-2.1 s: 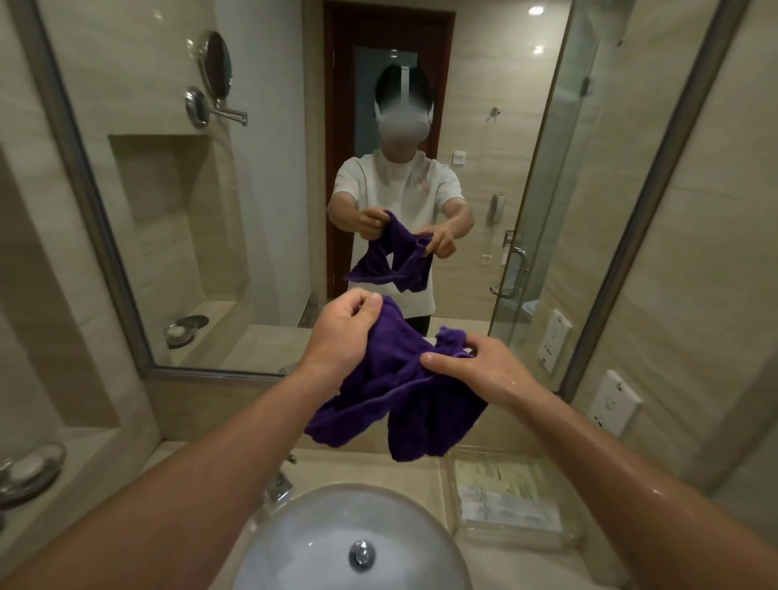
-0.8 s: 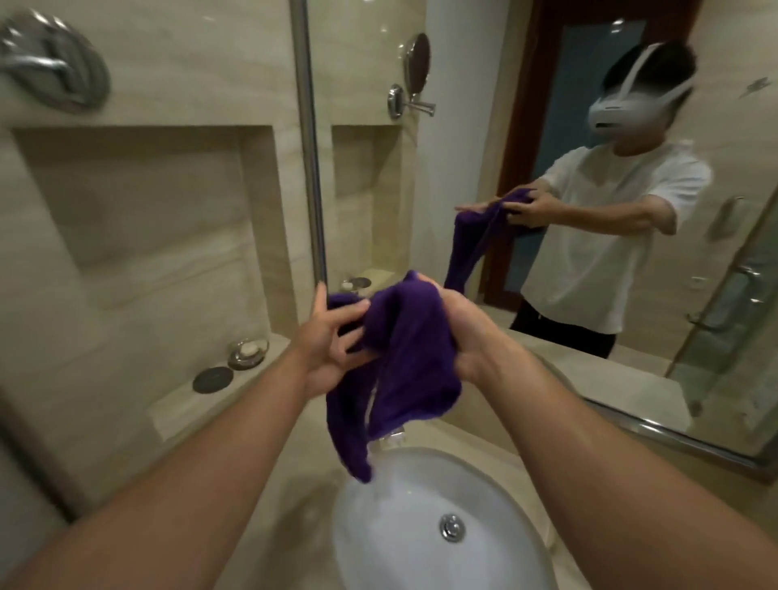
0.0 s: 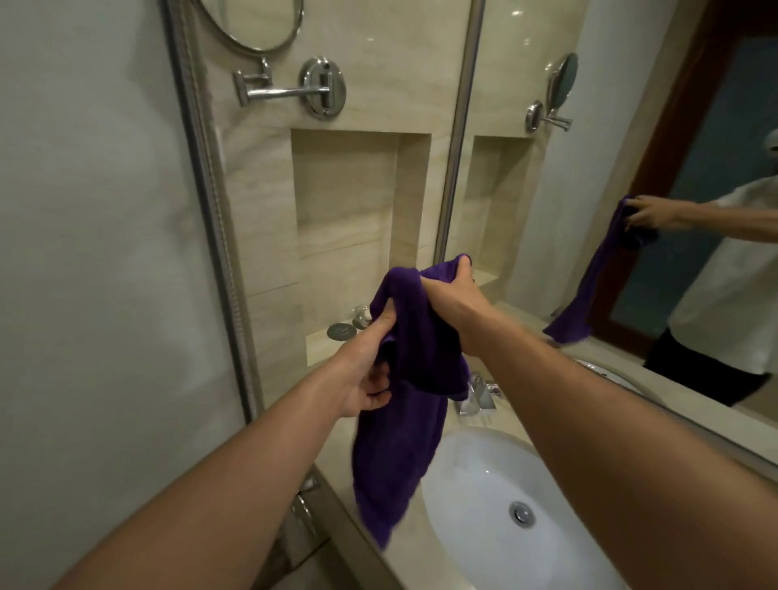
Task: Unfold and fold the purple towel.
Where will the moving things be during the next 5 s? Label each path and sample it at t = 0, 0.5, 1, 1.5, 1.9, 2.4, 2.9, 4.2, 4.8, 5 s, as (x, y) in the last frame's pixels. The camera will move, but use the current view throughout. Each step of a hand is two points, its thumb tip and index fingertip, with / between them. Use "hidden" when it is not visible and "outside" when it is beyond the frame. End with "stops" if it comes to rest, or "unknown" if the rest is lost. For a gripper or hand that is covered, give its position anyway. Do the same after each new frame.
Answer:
purple towel: (407, 395) (422, 373) (406, 314) (413, 348) (410, 359) (390, 350) (381, 376) (383, 418) (387, 412) (393, 411)
left hand: (404, 298)/(407, 351) (418, 278)/(406, 274) (360, 271)/(368, 269) (387, 321)/(348, 268) (364, 347)/(339, 288) (342, 348)/(320, 293) (316, 360)/(290, 322) (361, 353)/(350, 387) (370, 365)/(371, 369) (376, 373)/(379, 375)
right hand: (400, 281)/(463, 256) (431, 268)/(493, 239) (447, 282)/(445, 255) (450, 282)/(443, 259) (444, 287)/(449, 253) (447, 307)/(433, 259) (449, 315)/(436, 276) (369, 375)/(378, 379) (372, 374)/(380, 376) (395, 371)/(384, 357)

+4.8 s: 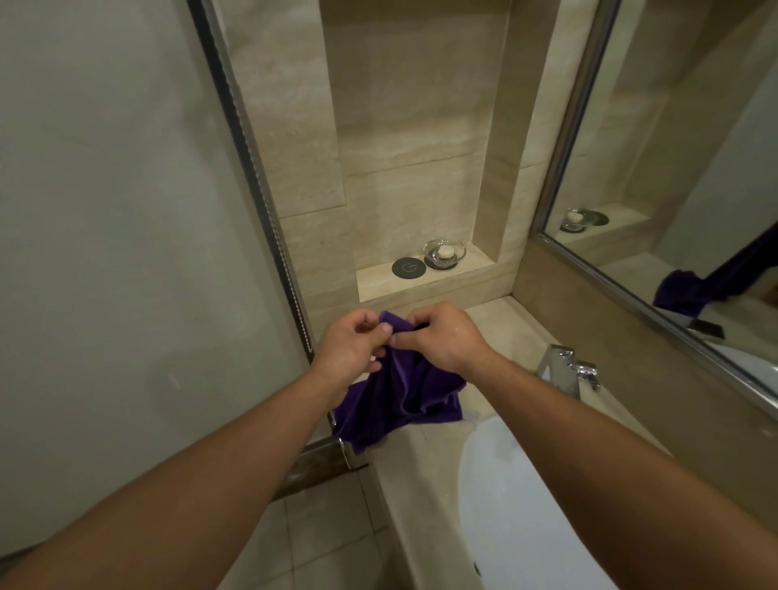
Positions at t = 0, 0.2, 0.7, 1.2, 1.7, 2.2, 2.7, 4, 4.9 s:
purple towel: (399, 389) (408, 390) (427, 391) (424, 388) (421, 387) (408, 403) (394, 438) (362, 539) (408, 432)
left hand: (389, 325)/(392, 329) (396, 336)/(398, 341) (428, 351)/(432, 350) (430, 344)/(430, 347) (427, 340)/(428, 345) (318, 353)/(321, 361) (304, 421)/(311, 439) (136, 208)/(155, 225) (321, 288)/(327, 292)
right hand: (389, 338)/(398, 343) (421, 338)/(412, 317) (436, 349)/(446, 304) (441, 332)/(450, 366) (449, 343)/(443, 361) (531, 375)/(518, 382) (516, 452)/(520, 461) outside (535, 307)/(525, 312)

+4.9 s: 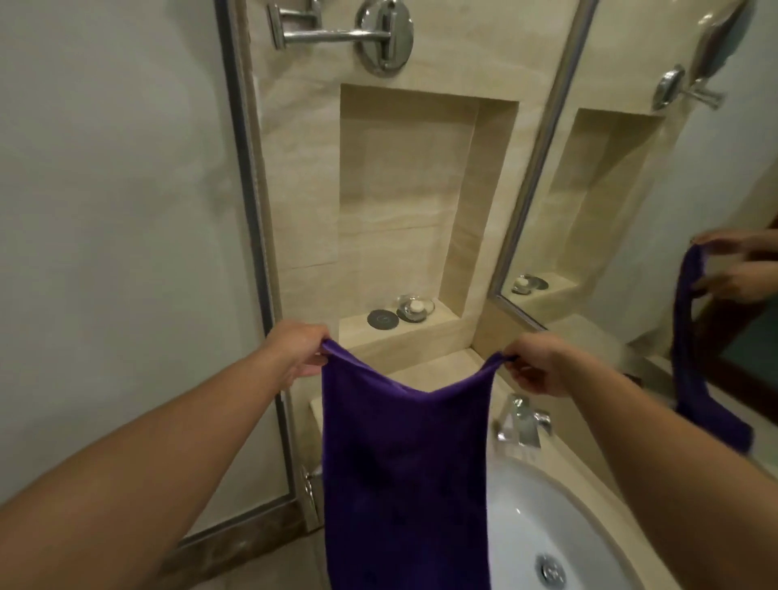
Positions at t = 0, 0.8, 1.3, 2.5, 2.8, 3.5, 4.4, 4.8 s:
purple towel: (407, 474) (404, 355) (432, 564) (403, 512) (400, 509) (401, 534) (400, 521) (402, 527)
left hand: (328, 339)/(334, 343) (280, 280)/(289, 288) (311, 459)/(322, 469) (296, 475)/(297, 482) (299, 471)/(305, 481) outside outside outside
right hand: (510, 361)/(504, 365) (591, 304)/(579, 308) (639, 440)/(645, 455) (431, 427)/(425, 428) (417, 420)/(421, 429) (465, 541)/(465, 530) (493, 556)/(496, 556) (500, 546)/(510, 548)

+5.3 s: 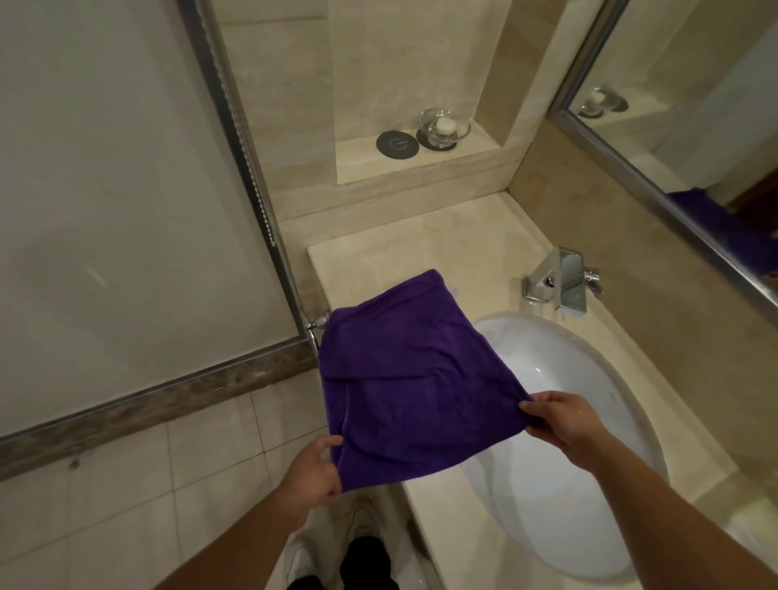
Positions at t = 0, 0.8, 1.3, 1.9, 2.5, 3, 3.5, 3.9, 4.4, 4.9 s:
purple towel: (413, 386) (408, 397) (410, 406) (394, 286) (414, 273) (420, 237) (431, 188) (424, 308) (415, 353) (398, 349)
left hand: (334, 495)/(344, 446) (351, 481)/(343, 462) (330, 484)/(331, 477) (305, 214)/(309, 214) (312, 299)/(316, 292) (326, 143)/(345, 122) (338, 190)/(329, 183) (337, 322)/(333, 322) (326, 436)/(334, 384) (327, 359)/(335, 372)
right hand: (522, 407)/(522, 410) (523, 431)/(526, 432) (529, 440)/(541, 445) (540, 234)/(548, 238) (518, 309)/(521, 306) (551, 151)/(550, 146) (557, 205)/(547, 199) (546, 345)/(542, 353) (510, 413)/(519, 408) (354, 261)/(364, 244)

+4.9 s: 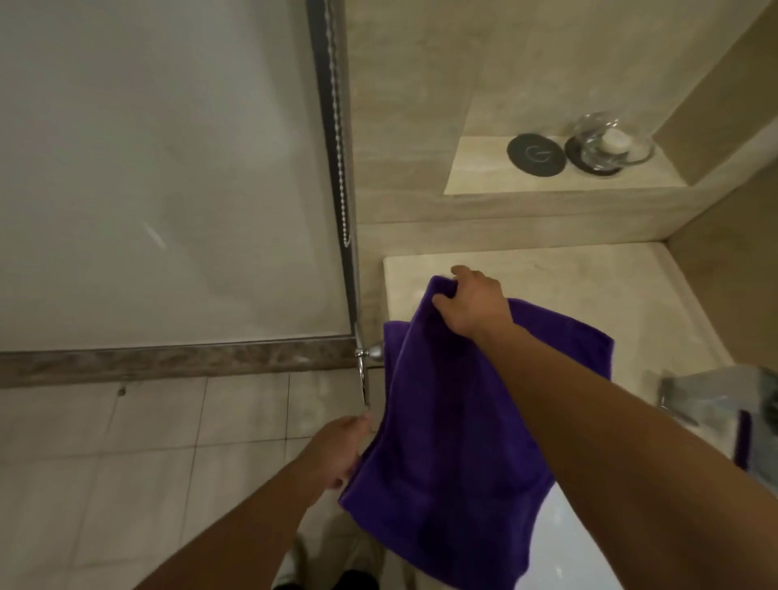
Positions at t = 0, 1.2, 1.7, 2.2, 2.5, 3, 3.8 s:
purple towel: (464, 432) (472, 425) (481, 432) (486, 414) (489, 387) (714, 161) (701, 238)
left hand: (371, 416)/(376, 432) (418, 314)/(427, 300) (429, 389)/(421, 372) (369, 481)/(355, 475) (337, 361)/(326, 361) outside (425, 61)/(454, 48)
right hand: (438, 295)/(455, 273) (419, 325)/(434, 298) (427, 319)/(440, 309) (478, 274)/(489, 270) (597, 248)/(592, 244) outside outside

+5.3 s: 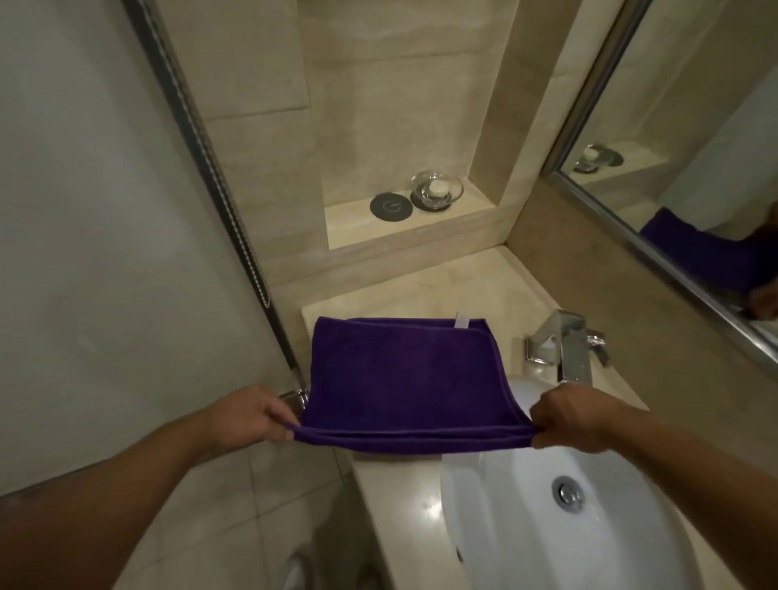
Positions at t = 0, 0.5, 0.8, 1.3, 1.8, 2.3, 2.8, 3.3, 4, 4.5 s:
purple towel: (407, 387) (410, 354) (408, 358) (408, 356) (405, 354) (407, 350) (375, 335) (387, 193) (375, 462) (426, 585)
left hand: (289, 444)/(301, 440) (303, 325)/(309, 327) (313, 318)/(317, 324) (397, 367)/(390, 337) (309, 355)/(314, 372) (326, 373)/(321, 375) (301, 309)/(303, 298) (344, 137)/(344, 126) (344, 525)/(348, 504) (379, 567)/(390, 553)
right hand: (532, 441)/(543, 440) (514, 323)/(518, 328) (494, 319)/(499, 325) (426, 354)/(428, 329) (394, 341)/(394, 318) (327, 328)/(315, 324) (366, 263)/(361, 266) (456, 134)/(444, 140) (456, 491)/(448, 490) (529, 585)/(504, 568)

